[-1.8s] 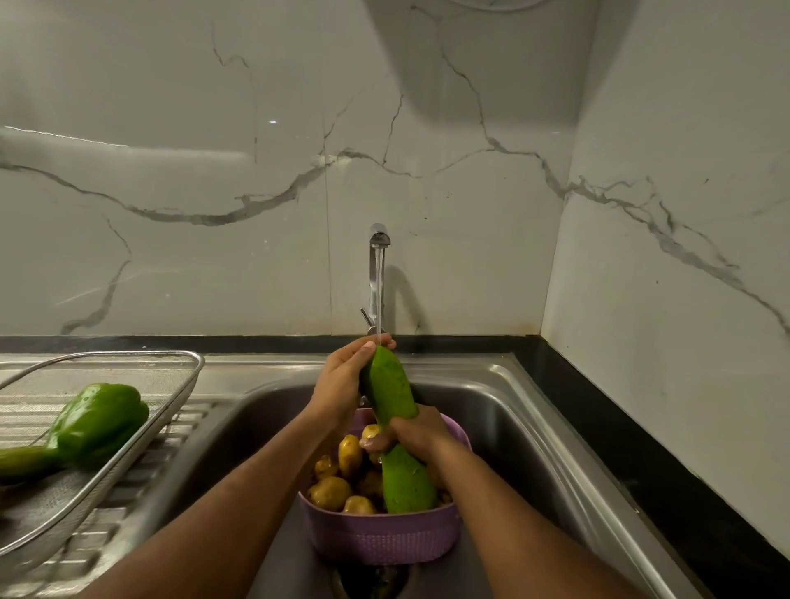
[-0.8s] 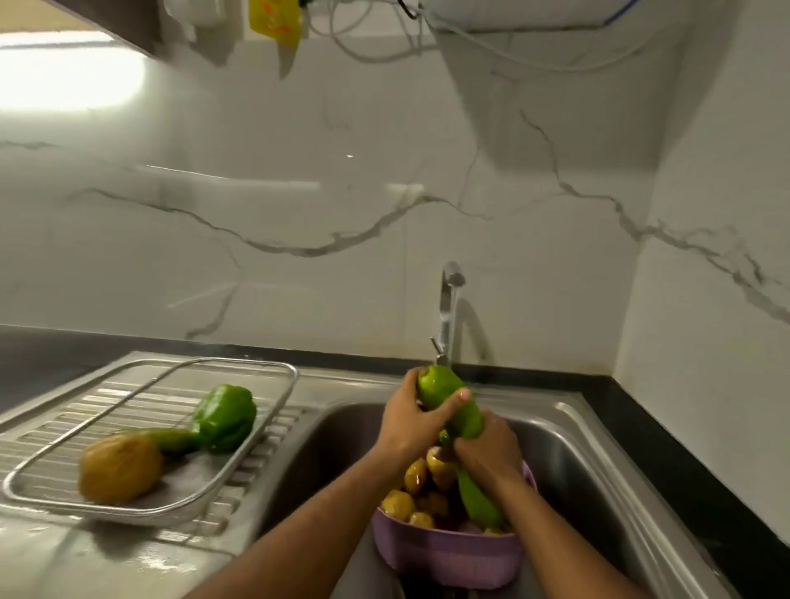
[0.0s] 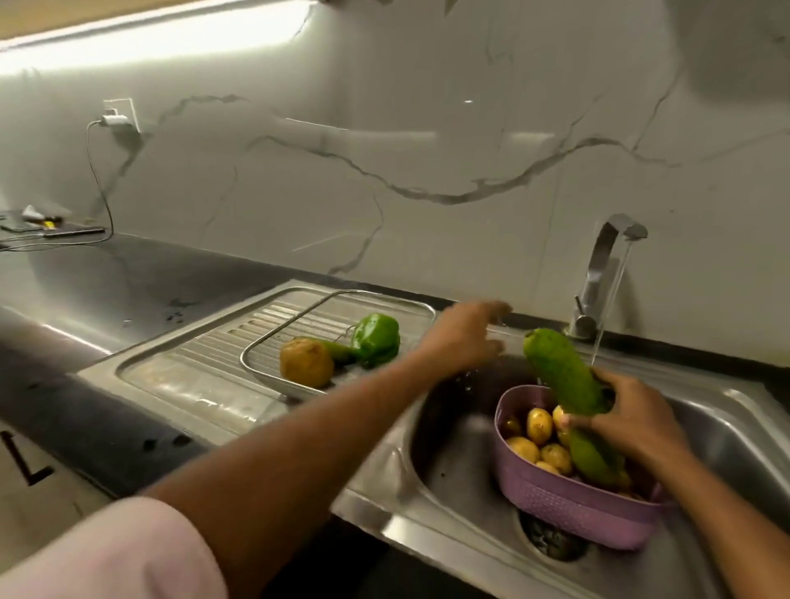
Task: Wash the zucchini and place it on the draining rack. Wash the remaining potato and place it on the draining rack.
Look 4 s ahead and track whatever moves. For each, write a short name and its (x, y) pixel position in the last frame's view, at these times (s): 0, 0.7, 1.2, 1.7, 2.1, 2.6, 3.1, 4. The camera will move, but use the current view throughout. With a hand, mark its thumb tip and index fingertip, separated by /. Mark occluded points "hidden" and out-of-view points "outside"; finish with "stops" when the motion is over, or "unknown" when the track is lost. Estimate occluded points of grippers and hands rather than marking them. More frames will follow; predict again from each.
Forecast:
long light-green zucchini: (578, 398) (445, 278) (368, 336) (367, 352) (379, 353) stops
green bell pepper: (375, 340) (349, 313) stops
small dark-green cucumber: hidden hidden hidden hidden hidden (590, 409) (610, 410) (601, 404)
left hand: (501, 346)/(506, 306) (353, 331)/(367, 295) (345, 335)/(362, 295) (351, 331)/(364, 290) (360, 321)/(365, 289) (511, 347)/(515, 336) (554, 415)/(562, 403) (542, 425)/(549, 403)
right hand: (555, 423)/(578, 365) (450, 318)/(455, 245) (402, 341)/(349, 311) (404, 338)/(353, 321) (405, 343)/(371, 330) (599, 415)/(598, 413) (627, 427)/(629, 402) (598, 415)/(598, 431)

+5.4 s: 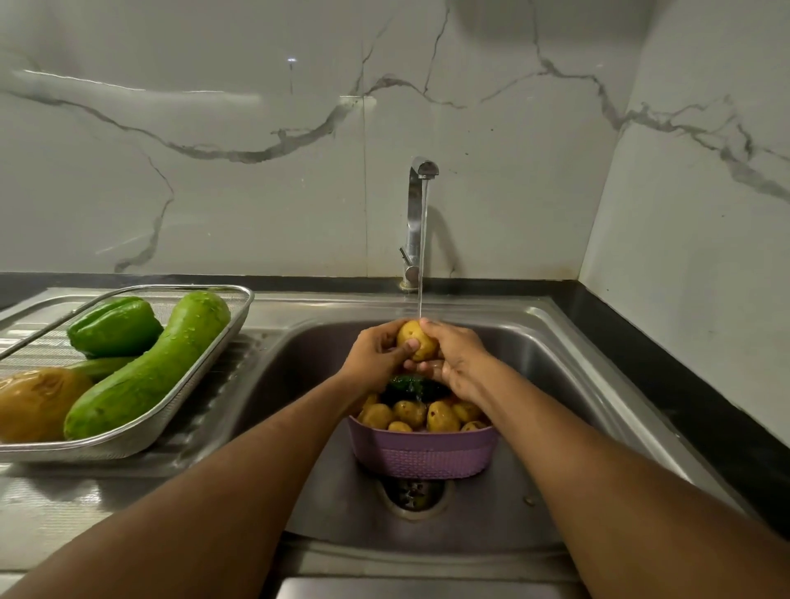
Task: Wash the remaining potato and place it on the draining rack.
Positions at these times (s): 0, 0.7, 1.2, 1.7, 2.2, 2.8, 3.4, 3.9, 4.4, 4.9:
left hand: (414, 344)/(417, 322) (425, 345)/(426, 315) (409, 341)/(408, 316) (425, 344)/(425, 315) (421, 348)/(423, 320) (413, 342)/(420, 318) (423, 338)/(424, 317) (412, 338)/(417, 322) (415, 332)/(424, 323) (420, 332)/(432, 331)
right hand: (418, 322)/(414, 329) (420, 306)/(429, 329) (416, 327)/(413, 320) (413, 306)/(427, 325) (422, 322)/(428, 327) (425, 327)/(422, 325) (430, 320)/(427, 329) (426, 330)/(418, 320) (426, 317)/(427, 320) (432, 309)/(433, 321)

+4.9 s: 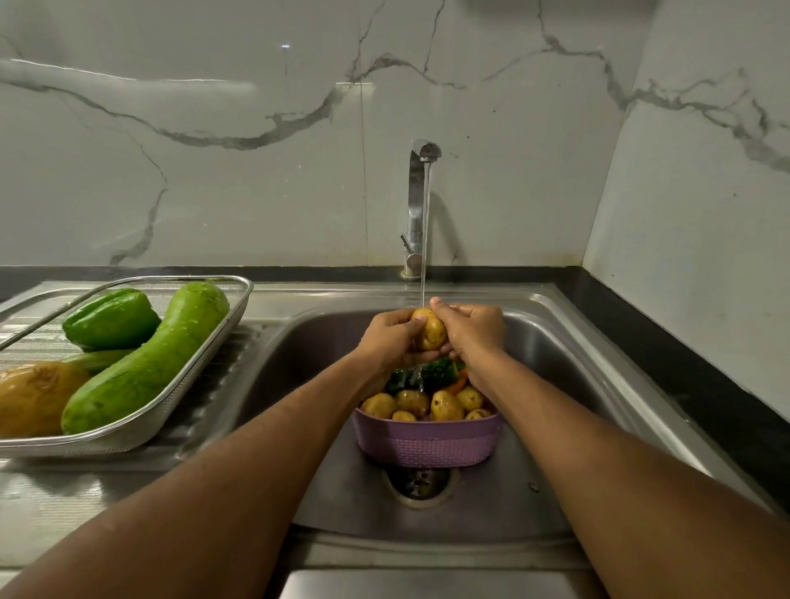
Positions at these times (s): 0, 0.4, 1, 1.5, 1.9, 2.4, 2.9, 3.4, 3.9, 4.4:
small yellow potato: (428, 330) (431, 333) (428, 322) (419, 312) (427, 315) (428, 317) (420, 317) (416, 312) (428, 313) (421, 314)
left hand: (423, 321)/(436, 320) (425, 319)/(432, 324) (413, 300)/(426, 314) (399, 296)/(420, 314) (411, 310)/(431, 308) (418, 316)/(437, 311) (411, 312)/(430, 312) (402, 309)/(424, 312) (418, 308)/(435, 309) (408, 310)/(427, 309)
right hand: (435, 298)/(436, 310) (436, 300)/(436, 319) (431, 299)/(427, 313) (420, 293)/(419, 300) (438, 292)/(436, 292) (443, 291)/(433, 313) (425, 298)/(426, 297) (430, 304)/(422, 295) (436, 288)/(436, 296) (431, 291)/(430, 297)

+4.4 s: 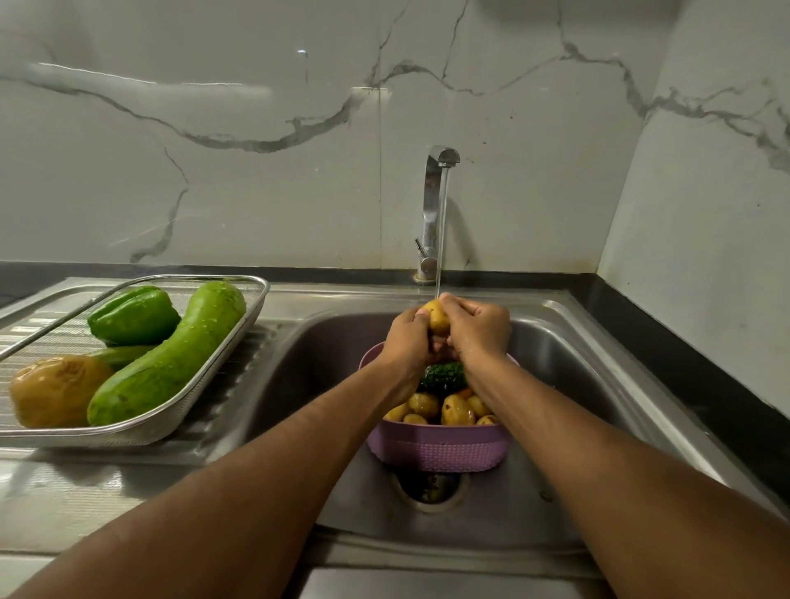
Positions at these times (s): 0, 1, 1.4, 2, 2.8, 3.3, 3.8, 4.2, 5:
small yellow potato: (434, 317) (440, 319) (439, 323) (446, 310) (438, 319) (448, 320) (447, 319) (453, 320) (440, 327)
left hand: (422, 313)/(440, 313) (428, 311)/(438, 301) (418, 300)/(439, 313) (431, 296)/(436, 317) (417, 296)/(438, 315) (431, 305)/(448, 316) (438, 309)/(450, 310) (443, 309)/(453, 317) (427, 307)/(442, 323)
right hand: (445, 295)/(443, 301) (448, 299)/(447, 305) (447, 319)/(449, 306) (452, 304)/(451, 298) (423, 322)/(439, 299) (431, 328)/(441, 299) (436, 329)/(449, 297) (437, 330)/(442, 309) (428, 342)/(429, 303)

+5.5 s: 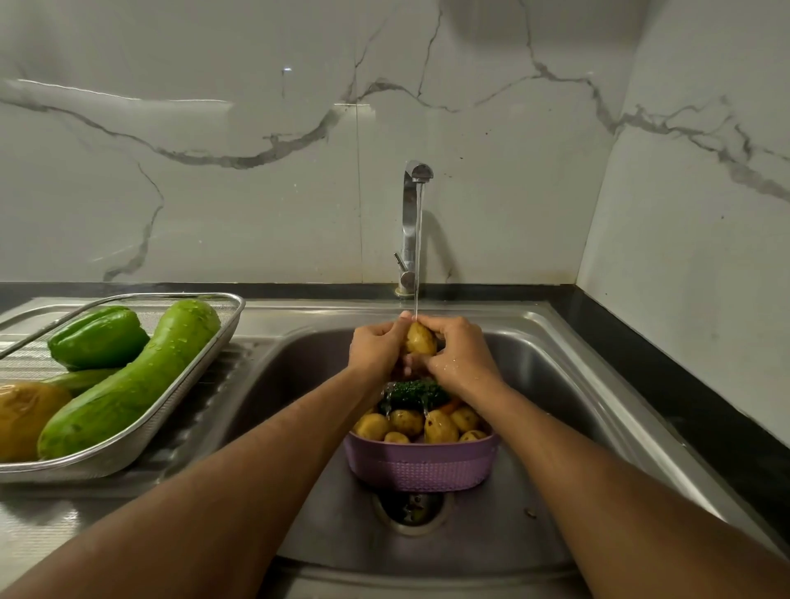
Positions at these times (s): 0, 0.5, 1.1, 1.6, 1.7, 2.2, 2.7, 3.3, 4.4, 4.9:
small yellow potato: (421, 340) (420, 344) (420, 330) (432, 326) (433, 329) (426, 332) (430, 335) (426, 340) (426, 337) (434, 335)
left hand: (407, 314)/(418, 336) (409, 313)/(415, 343) (407, 307)/(417, 326) (415, 322)/(431, 329) (411, 323)/(426, 337) (406, 333)/(424, 334) (405, 324)/(423, 339) (406, 339)/(421, 332) (410, 315)/(419, 328) (425, 327)/(425, 325)
right hand: (407, 358)/(412, 312) (411, 364)/(416, 321) (405, 346)/(422, 311) (420, 329)/(436, 311) (420, 335)/(435, 314) (415, 336)/(431, 314) (414, 354)/(436, 302) (410, 365)/(433, 321) (408, 360)/(422, 337) (414, 358)/(431, 344)

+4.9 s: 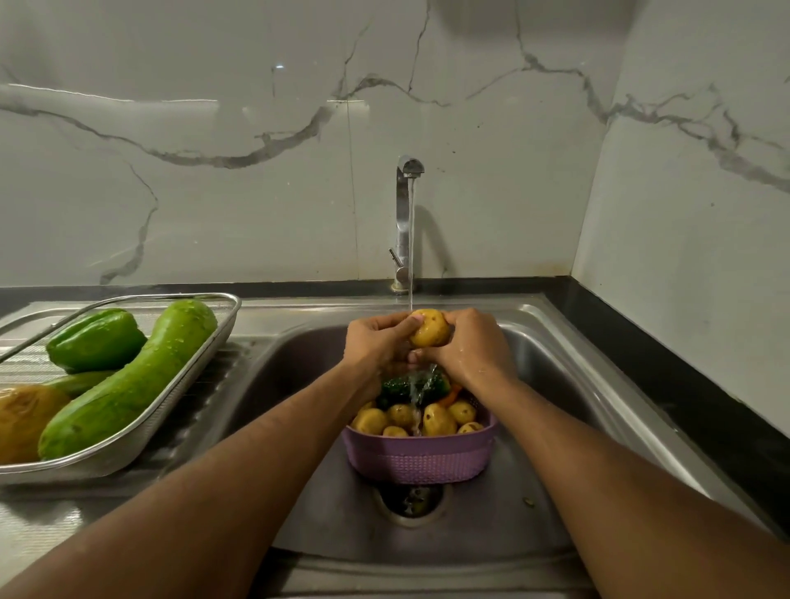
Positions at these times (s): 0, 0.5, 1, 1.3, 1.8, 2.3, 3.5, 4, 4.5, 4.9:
small yellow potato: (430, 329) (411, 334) (423, 336) (416, 340) (421, 336) (411, 342) (426, 336) (422, 342) (423, 340) (428, 346)
left hand: (420, 321)/(420, 320) (405, 308)/(411, 322) (414, 327)/(420, 325) (416, 311)/(414, 324) (409, 326)/(419, 327) (401, 307)/(407, 329) (429, 344)/(421, 328) (437, 345)/(429, 343) (428, 338)/(423, 329) (416, 343)/(432, 338)
right hand: (410, 352)/(427, 339) (404, 351)/(420, 329) (405, 363)/(420, 338) (404, 362)/(415, 330) (410, 366)/(421, 322) (398, 371)/(406, 332) (419, 355)/(432, 349) (417, 361)/(431, 359) (418, 357)/(426, 352) (416, 368)/(428, 363)

